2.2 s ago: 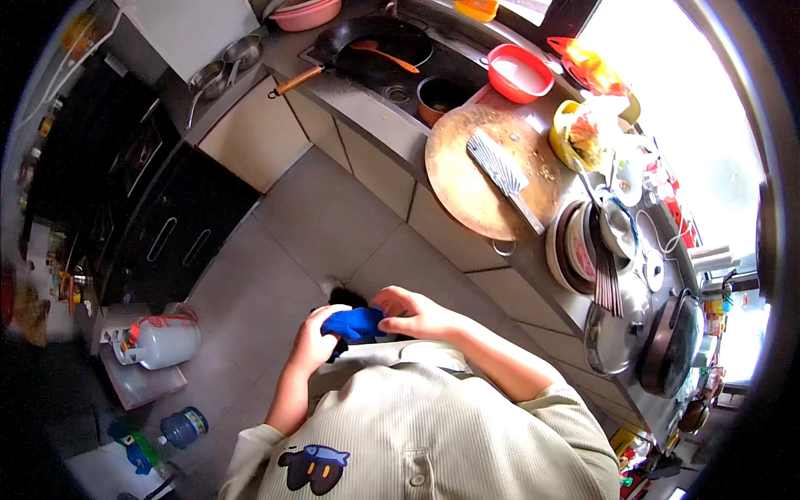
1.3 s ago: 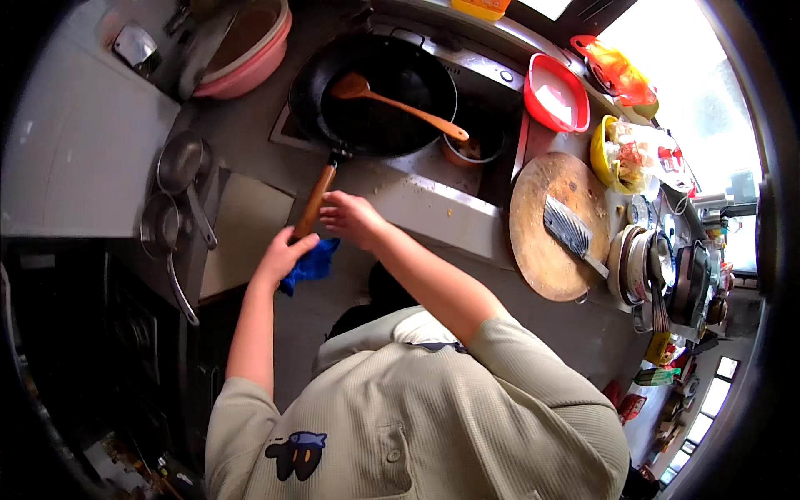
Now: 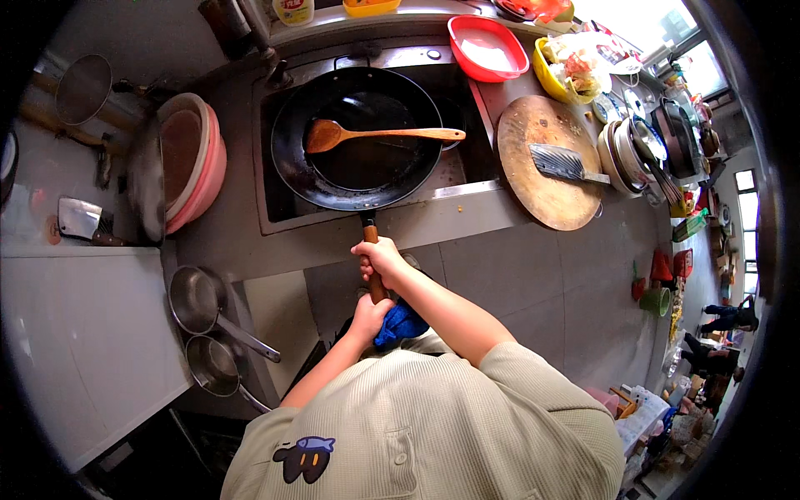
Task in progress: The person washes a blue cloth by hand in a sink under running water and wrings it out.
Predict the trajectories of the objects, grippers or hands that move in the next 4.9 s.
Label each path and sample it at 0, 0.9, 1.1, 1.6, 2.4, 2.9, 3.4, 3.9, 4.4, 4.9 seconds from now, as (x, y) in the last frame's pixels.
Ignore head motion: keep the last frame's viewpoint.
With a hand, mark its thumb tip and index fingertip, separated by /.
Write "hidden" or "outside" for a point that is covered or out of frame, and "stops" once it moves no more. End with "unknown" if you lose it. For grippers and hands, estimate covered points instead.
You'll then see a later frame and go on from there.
blue cloth: (400, 325) (425, 321) (432, 319) (443, 317) (449, 319) (445, 319) (408, 324) (404, 386) (435, 445) (422, 442)
black wok with wooden handle: (358, 137) (403, 130) (411, 129) (420, 129) (426, 132) (420, 132) (408, 139) (421, 139) stops
left hand: (391, 299)/(388, 301) (420, 295)/(417, 291) (427, 294)/(425, 288) (439, 290)/(438, 284) (457, 291)/(454, 283) (455, 291)/(453, 279) (414, 298)/(415, 302) (405, 363)/(406, 365) (436, 427)/(433, 428) (422, 426)/(418, 424)
right hand: (354, 246)/(365, 248) (388, 239)/(396, 242) (396, 237)/(403, 239) (408, 235)/(416, 237) (417, 235)/(426, 239) (425, 237)/(431, 240) (457, 290)/(457, 296) (453, 370)/(455, 373) (473, 421)/(473, 421) (467, 411)/(468, 412)

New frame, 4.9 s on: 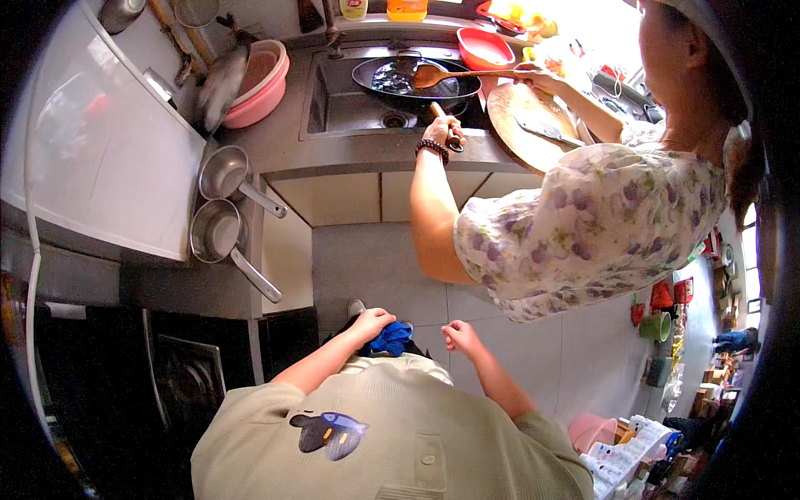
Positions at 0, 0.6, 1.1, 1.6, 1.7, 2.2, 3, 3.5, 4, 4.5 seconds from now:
blue cloth: (391, 339) (372, 330) (370, 325) (371, 324) (371, 324) (375, 318) (396, 209) (378, 142) (362, 121) (364, 119)
left hand: (394, 315)/(392, 318) (378, 306)/(377, 310) (377, 304)/(374, 306) (378, 303)/(375, 306) (378, 303)/(375, 306) (378, 292)/(377, 298) (396, 195)/(404, 192) (377, 132)/(382, 131) (363, 114)/(366, 118) (364, 112)/(367, 118)
right hand: (443, 325)/(444, 330) (421, 327)/(424, 331) (419, 325)/(422, 330) (419, 320)/(421, 324) (419, 320)/(422, 324) (409, 312)/(412, 315) (410, 184)/(407, 171) (410, 126)/(406, 123) (453, 105)/(452, 110) (451, 124)/(452, 129)

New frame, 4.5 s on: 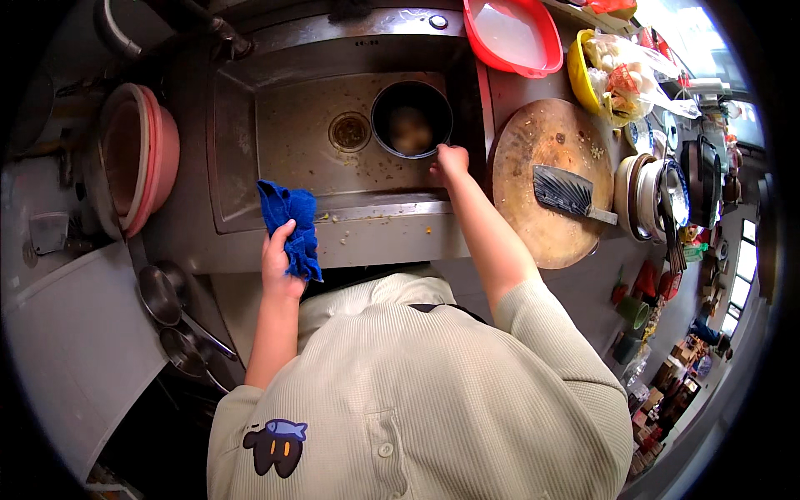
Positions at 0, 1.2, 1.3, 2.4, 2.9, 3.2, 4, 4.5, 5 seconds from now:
blue cloth: (292, 226) (267, 227) (267, 227) (292, 216) (446, 229) (469, 206) (358, 213) (407, 214) (473, 200)
orange pot with black interior: (411, 120) (406, 114) (405, 118) (408, 128) (414, 134) (430, 130) (445, 131) (497, 138) (544, 136)
left hand: (290, 219)/(298, 214) (267, 219)/(271, 212) (266, 218)/(271, 213) (284, 206)/(294, 200) (449, 192)/(442, 148) (474, 177)/(475, 152) (369, 171)/(387, 152) (421, 182)/(439, 145) (492, 171)/(504, 138)
right hand: (437, 141)/(438, 148) (440, 113)/(446, 122) (441, 113)/(447, 121) (415, 144)/(415, 133) (438, 140)/(433, 123) (453, 147)/(445, 126) (497, 141)/(498, 144) (537, 182)/(527, 194) (580, 176)/(570, 186)

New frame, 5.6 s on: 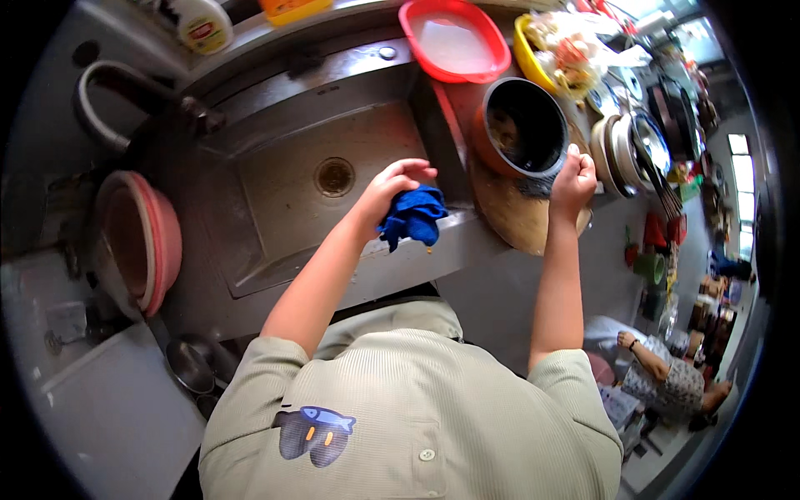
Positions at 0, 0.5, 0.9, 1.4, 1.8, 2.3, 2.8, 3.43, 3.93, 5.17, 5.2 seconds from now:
blue cloth: (414, 215) (262, 262) (279, 238) (219, 226) (215, 215) (227, 180) (232, 177) (240, 186) (254, 185) stops
metal faucet lever: (206, 121) (206, 121) (206, 121) (206, 121) (226, 119) (211, 129) (207, 131) stops
left hand: (410, 181)/(423, 161) (239, 240)/(254, 220) (252, 213)/(271, 197) (191, 215)/(205, 194) (189, 208)/(194, 189) (203, 169)/(211, 154) (209, 165)/(216, 153) (230, 174)/(223, 163) (242, 168)/(238, 160) (200, 184)/(209, 183) (200, 186)/(209, 183)
right hand: (570, 140)/(567, 165) (356, 111)/(372, 129) (546, 128)/(538, 134) (240, 124)/(235, 93) (238, 126)/(228, 102) (239, 131)/(227, 111) (237, 134)/(225, 115) (231, 170)/(235, 162) (226, 166)/(225, 161) (257, 129)/(268, 135) (253, 129)/(263, 135)

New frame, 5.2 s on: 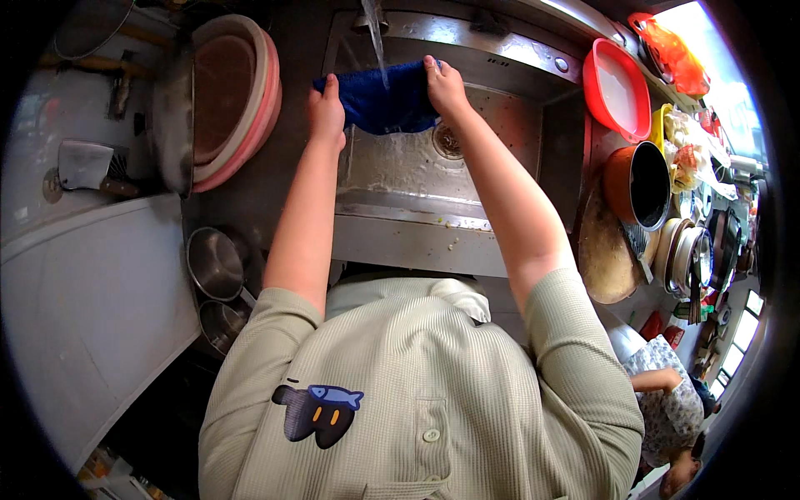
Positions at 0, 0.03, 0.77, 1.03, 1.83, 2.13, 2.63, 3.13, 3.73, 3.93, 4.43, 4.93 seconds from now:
blue cloth: (382, 99) (385, 98) (390, 92) (409, 116) (377, 100) (391, 105) (377, 104) (380, 130) (367, 114) (382, 111) (377, 97) (389, 104)
left hand: (330, 72)/(335, 76) (328, 74)/(335, 76) (372, 78)/(396, 82) (396, 74)/(400, 76) (354, 73)/(343, 67) (365, 104)/(367, 98) (351, 108)/(385, 102) (353, 99)/(380, 95) (361, 103)/(377, 95) (365, 90)/(385, 83) (367, 90)/(390, 85) (380, 125)/(365, 107)
right hand: (423, 53)/(423, 64) (421, 50)/(419, 62) (383, 81)/(391, 93) (401, 56)/(400, 72) (408, 101)/(397, 103) (411, 84)/(409, 75) (355, 125)/(373, 115) (375, 87)/(388, 89) (374, 102)/(369, 94) (359, 133)/(362, 127) (371, 89)/(381, 89) (374, 70)/(382, 69)

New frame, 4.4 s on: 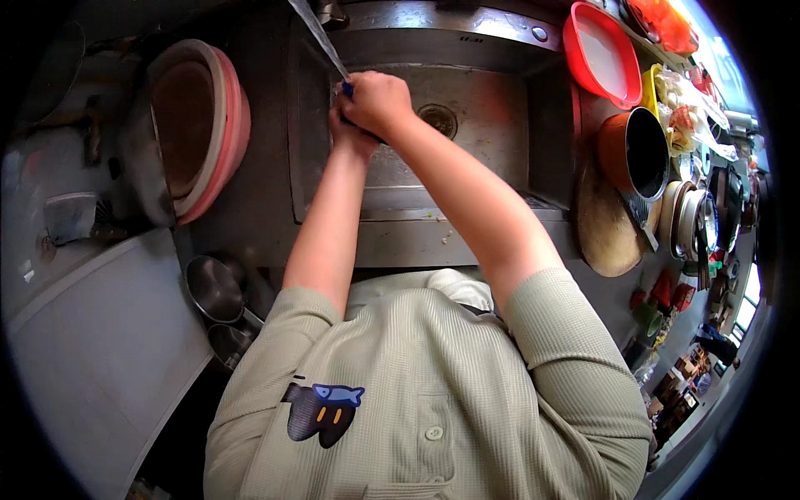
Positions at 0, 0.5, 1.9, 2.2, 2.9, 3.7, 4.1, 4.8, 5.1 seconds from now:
blue cloth: (348, 95) (360, 102) (394, 115) (435, 114) (465, 116) (458, 134) (449, 126) (479, 108) (490, 124)
left hand: (336, 89)/(360, 80) (356, 123)/(338, 106) (391, 114)/(385, 92) (419, 95)/(429, 80) (435, 74)/(443, 89) (469, 152)/(466, 138) (451, 132)/(439, 108) (465, 129)/(455, 111) (474, 153)/(477, 152)
right hand: (339, 89)/(350, 87) (338, 68)/(347, 66) (399, 142)/(390, 87) (419, 140)/(428, 81) (468, 136)/(474, 99) (468, 120)/(464, 110) (462, 129)/(458, 123) (496, 130)/(492, 75) (504, 145)/(485, 169)

